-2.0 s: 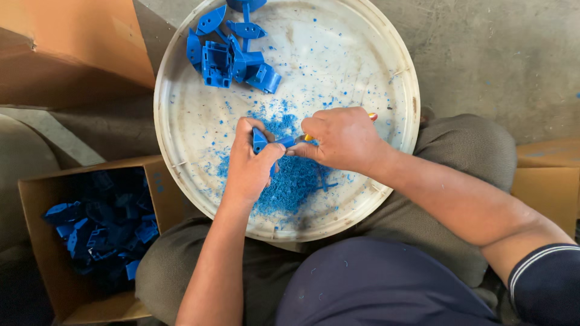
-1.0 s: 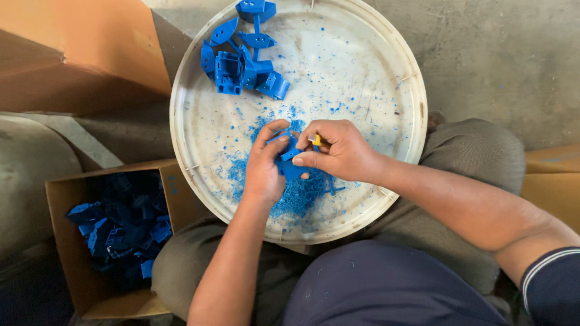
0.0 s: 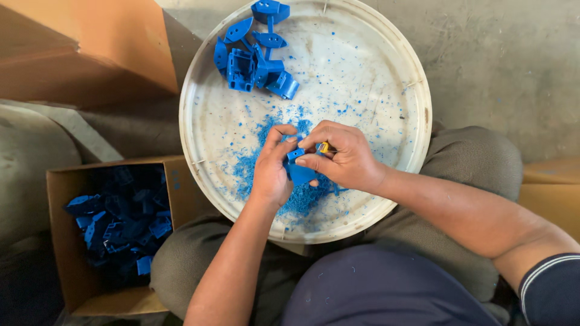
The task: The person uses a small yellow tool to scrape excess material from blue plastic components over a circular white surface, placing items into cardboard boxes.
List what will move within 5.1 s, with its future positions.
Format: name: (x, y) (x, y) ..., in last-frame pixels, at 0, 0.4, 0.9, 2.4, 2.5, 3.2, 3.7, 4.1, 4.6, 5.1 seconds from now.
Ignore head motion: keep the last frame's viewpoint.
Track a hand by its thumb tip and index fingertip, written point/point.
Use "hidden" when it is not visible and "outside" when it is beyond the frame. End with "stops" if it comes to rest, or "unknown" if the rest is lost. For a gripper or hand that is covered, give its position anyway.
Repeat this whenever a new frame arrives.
small yellow-handled knife: (324, 148) (320, 139) (329, 40) (354, 172) (354, 166) (362, 174) (357, 176) (349, 177) (347, 190) (343, 159)
blue plastic component: (299, 165) (289, 172) hidden hidden hidden hidden hidden hidden hidden hidden
blue plastic component: (270, 12) (270, 12) (270, 12) (337, 211) (336, 205) (341, 191) (344, 196) (339, 195) (325, 187) (321, 182)
left hand: (291, 138)/(295, 131) (287, 149)/(289, 140) (137, 210)/(94, 223) (318, 197)/(323, 164) (319, 193)/(322, 162) (318, 157)/(323, 162) (324, 160)/(324, 162) (322, 157)/(319, 161) (313, 154)/(311, 159) (298, 155)/(319, 160)
right hand: (301, 163)/(304, 146) (305, 154)/(306, 156) (317, 51)/(321, 43) (337, 188)/(334, 178) (337, 184)/(336, 174) (354, 226)/(350, 174) (345, 224)/(356, 179) (335, 215)/(355, 181) (330, 205)/(357, 190) (328, 192)/(339, 164)

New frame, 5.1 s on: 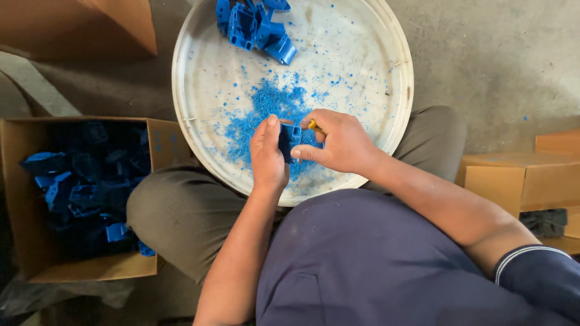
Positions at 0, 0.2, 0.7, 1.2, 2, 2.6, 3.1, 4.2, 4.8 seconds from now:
small yellow-handled knife: (312, 125) (311, 130) (308, 133) (308, 137) (315, 147) (308, 134) (312, 133) (312, 130) (306, 140)
left hand: (269, 119)/(288, 127) (271, 121)/(292, 130) (272, 119)/(290, 130) (276, 120)/(289, 132) (274, 123)/(285, 139) (268, 122)/(281, 139) (275, 124)/(277, 133) (280, 122)/(288, 131) (285, 121)/(288, 136)
right hand: (295, 155)/(308, 131) (291, 159)/(314, 135) (288, 160)/(314, 138) (289, 162)/(314, 143) (296, 160)/(320, 154) (292, 154)/(314, 136) (294, 154)/(310, 138) (293, 169)/(308, 132) (291, 176)/(310, 144)

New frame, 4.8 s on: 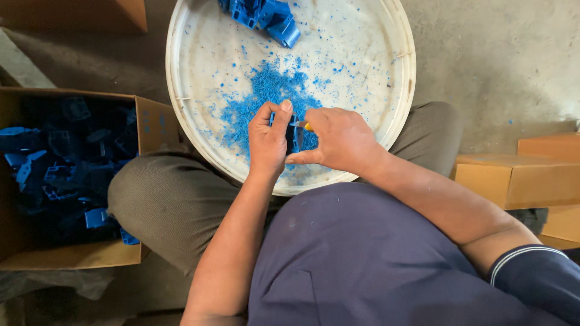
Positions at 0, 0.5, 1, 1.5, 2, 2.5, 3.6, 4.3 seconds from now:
blue plastic component: (293, 136) (290, 132) (292, 132) (282, 121) stops
left hand: (287, 104)/(289, 120) (283, 101)/(284, 120) (282, 100)/(283, 120) (254, 97)/(265, 107) (252, 104)/(264, 111) (264, 103)/(268, 104) (269, 101)/(270, 106) (277, 102)/(273, 113)
right hand: (291, 163)/(312, 130) (290, 160)/(311, 133) (287, 159)/(312, 136) (288, 151)/(312, 144) (290, 140)/(314, 136) (310, 116)/(312, 123) (294, 151)/(305, 121) (293, 149)/(312, 128)

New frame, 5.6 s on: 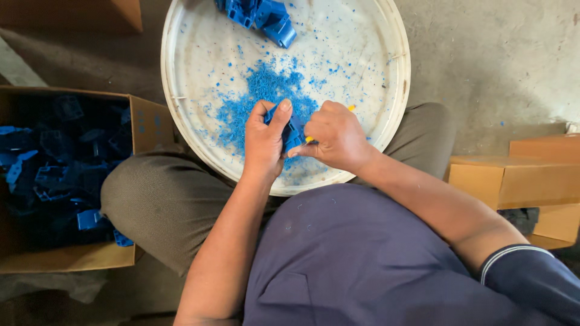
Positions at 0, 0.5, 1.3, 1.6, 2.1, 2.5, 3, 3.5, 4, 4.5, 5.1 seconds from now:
small yellow-handled knife: (310, 139) (306, 129) (306, 120) (301, 121) (295, 120) (288, 120) (287, 124) (286, 132) (285, 130) (288, 137) (292, 138)
blue plastic component: (291, 129) (283, 129) (285, 135) (283, 135) (292, 144) (274, 133) (276, 135) (276, 137) (275, 135) (274, 131) (272, 127)
left hand: (285, 103)/(280, 113) (279, 103)/(277, 113) (277, 119)/(277, 116) (279, 118)/(280, 123) (279, 116)/(279, 119) (258, 88)/(263, 91) (267, 97)/(266, 101) (270, 98)/(268, 104) (267, 96)/(265, 102) (265, 95)/(263, 102) (259, 93)/(256, 99)
right hand: (291, 159)/(318, 139) (289, 156)/(307, 131) (291, 127)/(296, 119) (294, 128)/(287, 118) (302, 134)/(297, 124) (268, 167)/(281, 123) (270, 162)/(289, 129) (268, 160)/(291, 137) (266, 160)/(291, 135) (267, 155)/(293, 140) (272, 148)/(295, 139)

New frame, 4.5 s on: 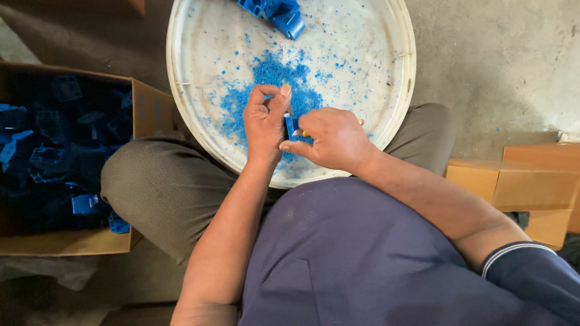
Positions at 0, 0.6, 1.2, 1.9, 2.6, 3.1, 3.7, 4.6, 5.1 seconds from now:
small yellow-handled knife: (305, 133) (309, 135) (314, 109) (312, 115) (310, 124) (317, 129) (318, 119) (303, 131) (305, 130)
blue plastic component: (291, 127) (289, 123) (294, 117) (296, 124) (298, 122) (291, 115) (298, 114) (291, 126) (293, 126)
left hand: (285, 90)/(282, 98) (279, 88)/(275, 94) (277, 93)/(284, 112) (282, 94)/(286, 114) (285, 94)/(290, 115) (274, 93)/(285, 103) (288, 112)/(288, 111) (277, 91)/(278, 114) (280, 91)/(281, 114)
right hand: (284, 150)/(309, 137) (288, 144)/(310, 136) (290, 143)/(313, 113) (289, 150)/(316, 122) (288, 151)/(316, 125) (296, 137)/(316, 137) (295, 129)/(321, 129) (304, 132)/(301, 129) (303, 135)/(301, 128)

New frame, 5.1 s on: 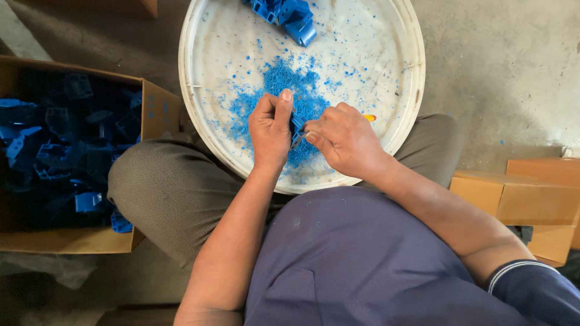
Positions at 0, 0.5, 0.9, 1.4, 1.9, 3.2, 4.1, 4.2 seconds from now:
small yellow-handled knife: (310, 133) (320, 107) (320, 118) (316, 124) (314, 129) (314, 139) (321, 136) (328, 119)
blue plastic component: (297, 129) (297, 122) (301, 124) (301, 130) (301, 130) (299, 125) (299, 116) (301, 118)
left hand: (287, 94)/(286, 117) (280, 91)/(287, 111) (295, 94)/(294, 110) (299, 97)/(296, 113) (300, 98)/(295, 115) (290, 89)/(290, 108) (273, 89)/(285, 101) (284, 92)/(286, 104)
right hand: (308, 138)/(306, 131) (325, 109)/(317, 107) (299, 150)/(318, 121) (296, 161)/(318, 126) (296, 155)/(314, 130) (295, 153)/(319, 142) (301, 136)/(320, 141) (316, 128)/(322, 127)

